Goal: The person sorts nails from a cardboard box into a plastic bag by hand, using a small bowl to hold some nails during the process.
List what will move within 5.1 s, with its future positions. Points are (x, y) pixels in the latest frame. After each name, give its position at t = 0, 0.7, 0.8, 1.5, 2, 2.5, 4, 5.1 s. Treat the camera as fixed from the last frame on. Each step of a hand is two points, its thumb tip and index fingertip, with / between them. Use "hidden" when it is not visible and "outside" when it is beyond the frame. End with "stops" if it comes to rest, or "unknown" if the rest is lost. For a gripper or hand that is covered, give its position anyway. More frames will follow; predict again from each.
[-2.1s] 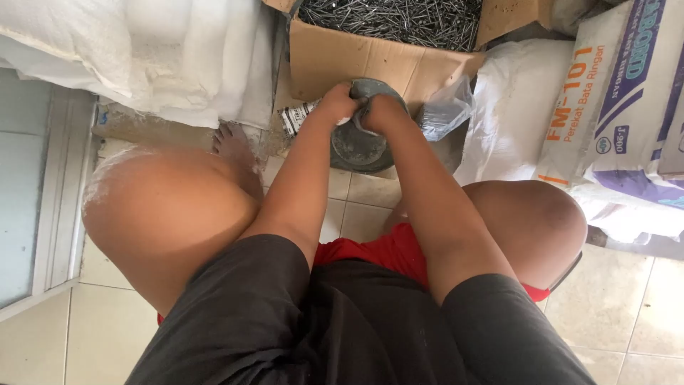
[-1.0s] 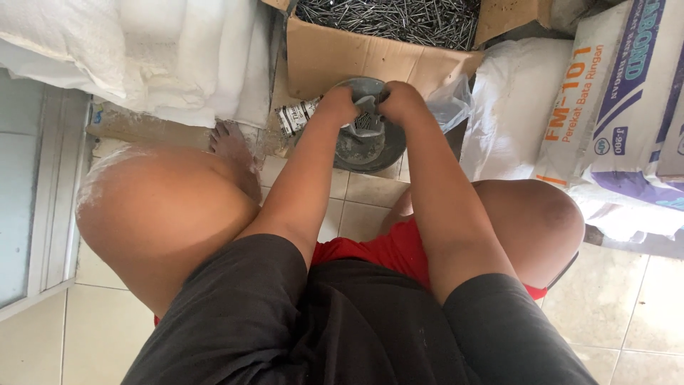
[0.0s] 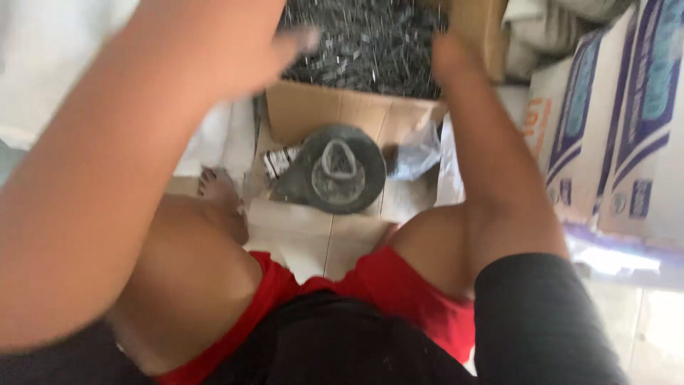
bunch of steel nails: hidden hidden hidden hidden hidden (329, 29) (288, 55) (269, 49)
left hand: (309, 43)/(276, 4) (291, 129)/(277, 117) (289, 128)/(276, 113) (290, 134)/(278, 118) (293, 135)/(282, 117) (333, 57)/(320, 30) (299, 81)/(304, 63) (283, 83)/(293, 65)
right hand: (445, 60)/(441, 61) (435, 72)/(417, 56) (429, 66)/(417, 55) (439, 72)/(431, 71) (438, 39)/(441, 45) (343, 27)/(349, 17) (396, 80)/(396, 80) (417, 59)/(419, 47)

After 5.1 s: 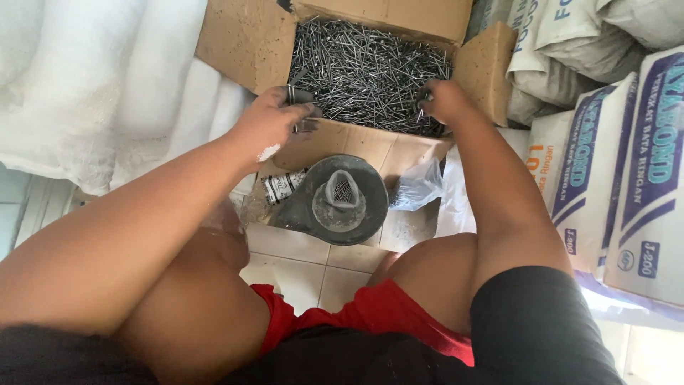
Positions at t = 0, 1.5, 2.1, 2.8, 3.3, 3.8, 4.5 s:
bunch of steel nails: (292, 96) (371, 126) (360, 103) (375, 118) (373, 143) (375, 121) (368, 99)
left hand: (302, 128)/(312, 112) (370, 101)/(367, 117) (363, 90)/(366, 88) (374, 111)/(372, 105) (380, 145)/(377, 139) (388, 119)/(381, 109) (375, 91)/(372, 81)
right hand: (422, 106)/(424, 94) (379, 128)/(381, 120) (403, 130)/(402, 107) (395, 128)/(399, 119) (404, 135)/(399, 127) (402, 124)/(390, 129) (387, 140)/(374, 144)

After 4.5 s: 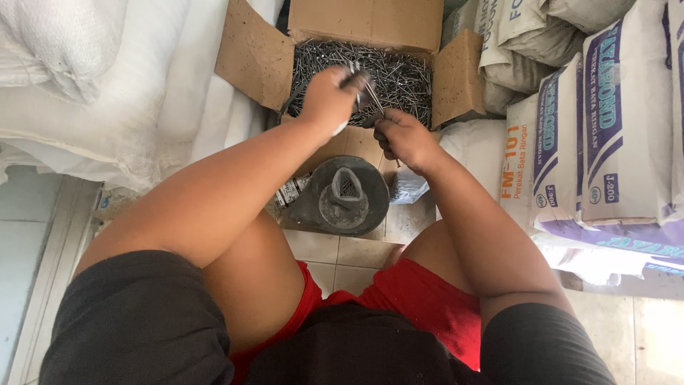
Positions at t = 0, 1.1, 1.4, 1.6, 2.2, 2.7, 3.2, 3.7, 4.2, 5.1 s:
bunch of steel nails: (359, 88) (362, 96) (367, 88) (368, 93) (366, 115) (370, 120) (373, 119) (362, 126) (340, 101) (346, 119)
left hand: (365, 79)/(361, 73) (372, 92)/(371, 84) (372, 90)/(368, 81) (376, 98)/(370, 90) (368, 111)/(363, 104) (376, 114)/(367, 108) (381, 120)/(373, 115) (372, 129)/(361, 111) (345, 107)/(346, 108) (351, 122)/(329, 126)
right hand: (379, 122)/(368, 127) (405, 96)/(408, 98) (374, 110)/(383, 116) (364, 118)/(374, 120) (364, 154)/(378, 80) (365, 148)/(372, 86) (363, 143)/(379, 83) (370, 115)/(374, 121) (350, 162)/(354, 159) (359, 121)/(351, 127)

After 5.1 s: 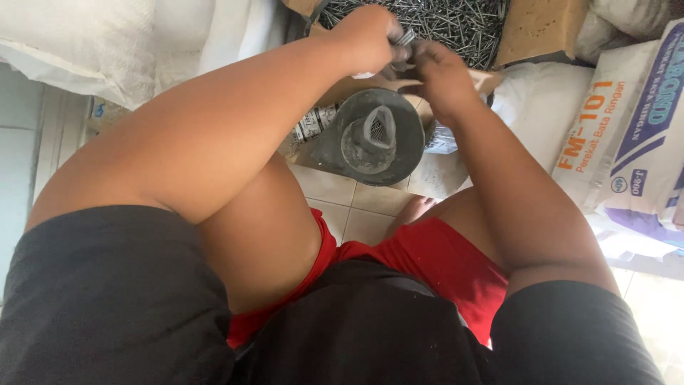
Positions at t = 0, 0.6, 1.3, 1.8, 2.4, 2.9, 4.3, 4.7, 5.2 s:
small clear plastic bag of nails: (378, 129) (378, 129) (374, 122) (378, 117) (371, 122) (371, 107) (368, 113) (368, 112) (368, 125)
bunch of steel nails: (402, 45) (397, 34) (385, 81) (372, 75) (371, 107) hidden hidden hidden hidden
left hand: (407, 50)/(380, 52) (397, 43)/(398, 47) (383, 84)/(387, 73) (374, 83)/(369, 67) (382, 67)/(376, 60) (377, 62)/(369, 59) (383, 89)/(367, 88) (394, 74)/(374, 69) (416, 54)/(389, 37)
right hand: (417, 49)/(405, 56) (436, 40)/(434, 41) (380, 119)/(382, 114) (384, 84)/(380, 76) (380, 122)/(382, 123) (393, 21)/(394, 3) (405, 14)/(398, 9) (417, 17)/(408, 16) (437, 2)/outside

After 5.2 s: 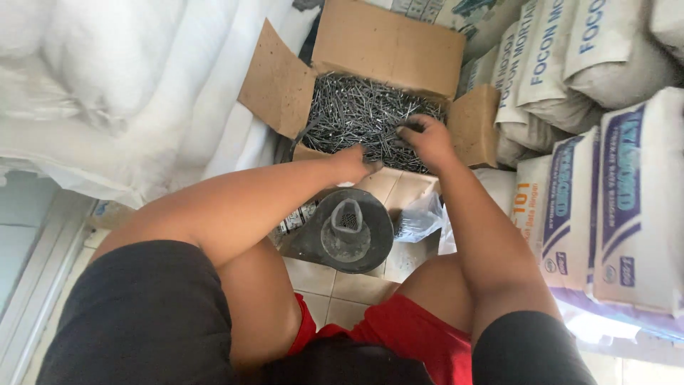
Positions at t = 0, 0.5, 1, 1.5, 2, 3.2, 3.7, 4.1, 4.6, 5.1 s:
bunch of steel nails: (407, 128) (382, 145) (374, 139) (381, 143) (381, 128) (393, 153) (379, 146) (374, 153) (361, 164) (362, 153)
left hand: (383, 165)/(362, 151) (381, 127)/(380, 130) (368, 123)/(372, 130) (351, 111)/(357, 115) (387, 124)/(390, 127) (395, 146)/(396, 155) (388, 133)/(396, 128) (393, 145)/(396, 139) (366, 102)/(373, 132) (342, 99)/(357, 108)
right hand: (395, 130)/(399, 124) (376, 150)/(380, 141) (387, 154)/(389, 148) (403, 146)/(406, 140) (405, 148)/(405, 141) (415, 135)/(404, 133) (404, 147)/(398, 142) (413, 136)/(411, 137) (412, 137)/(405, 136) (365, 162)/(366, 166)

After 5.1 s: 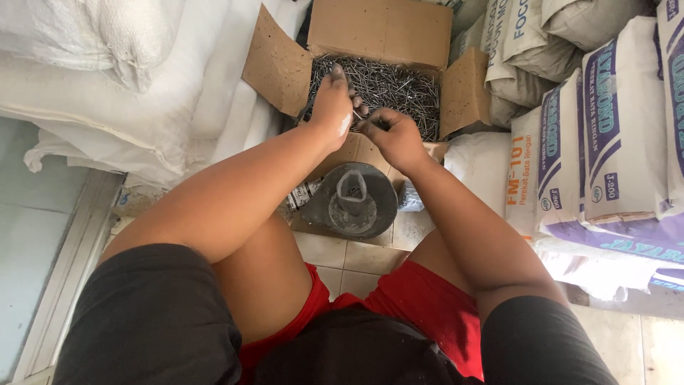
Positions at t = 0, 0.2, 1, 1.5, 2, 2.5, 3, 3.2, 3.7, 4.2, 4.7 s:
bunch of steel nails: (358, 118) (362, 110) (378, 123) (379, 133) (374, 131) (369, 127) (361, 130) (357, 133) (321, 102) (327, 109) (332, 119)
left hand: (336, 68)/(351, 76) (344, 78)/(353, 90) (370, 109)/(373, 110) (367, 123)/(372, 124) (372, 121)/(370, 119) (369, 117)/(366, 112) (367, 120)/(364, 120) (365, 126)/(358, 124) (324, 102)/(327, 100) (330, 106)/(330, 108) (333, 116)/(333, 118)
right hand: (362, 125)/(363, 130) (380, 109)/(379, 110) (391, 110)/(384, 106) (378, 140)/(385, 110) (370, 133)/(386, 106) (368, 127)/(386, 103) (352, 154)/(363, 101) (353, 159)/(361, 109) (395, 123)/(407, 101) (373, 122)/(373, 109) (371, 125)/(368, 113)

